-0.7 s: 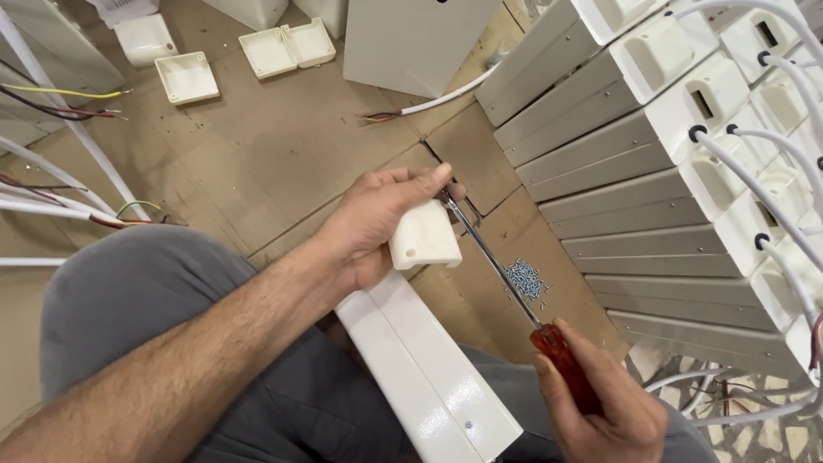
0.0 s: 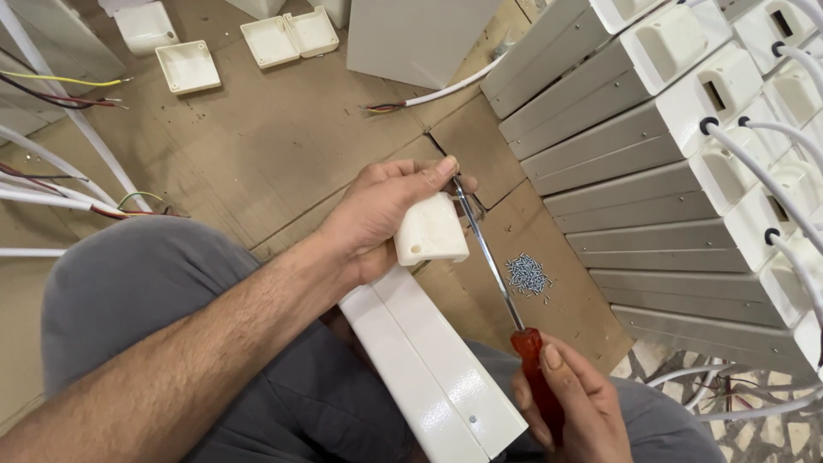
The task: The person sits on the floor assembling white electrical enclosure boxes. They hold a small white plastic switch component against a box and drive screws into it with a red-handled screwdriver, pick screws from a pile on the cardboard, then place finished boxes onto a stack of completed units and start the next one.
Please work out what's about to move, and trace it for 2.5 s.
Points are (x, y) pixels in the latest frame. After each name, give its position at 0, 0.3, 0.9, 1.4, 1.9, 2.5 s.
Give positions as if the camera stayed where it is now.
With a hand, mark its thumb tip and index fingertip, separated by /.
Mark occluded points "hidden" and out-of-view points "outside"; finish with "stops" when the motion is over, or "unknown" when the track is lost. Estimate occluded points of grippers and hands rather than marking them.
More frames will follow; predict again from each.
red-handled screwdriver: (525, 336) (519, 334) (640, 379) (691, 439) (695, 443) (762, 461)
small white plastic cover: (432, 231) (439, 233) (534, 359) (614, 403) (614, 409) (680, 411)
white enclosure box with cable: (422, 354) (422, 354) (422, 354) (422, 354) (440, 350) (484, 355)
left hand: (448, 164)/(456, 182) (449, 163)/(456, 179) (572, 292)/(558, 241) outside/(643, 349) (427, 402)/(501, 360) (433, 419)/(461, 371)
right hand: (553, 354)/(525, 337) (533, 358)/(534, 329) (570, 416)/(597, 397) (573, 456)/(635, 417) (592, 451)/(649, 444) (643, 437)/(703, 448)

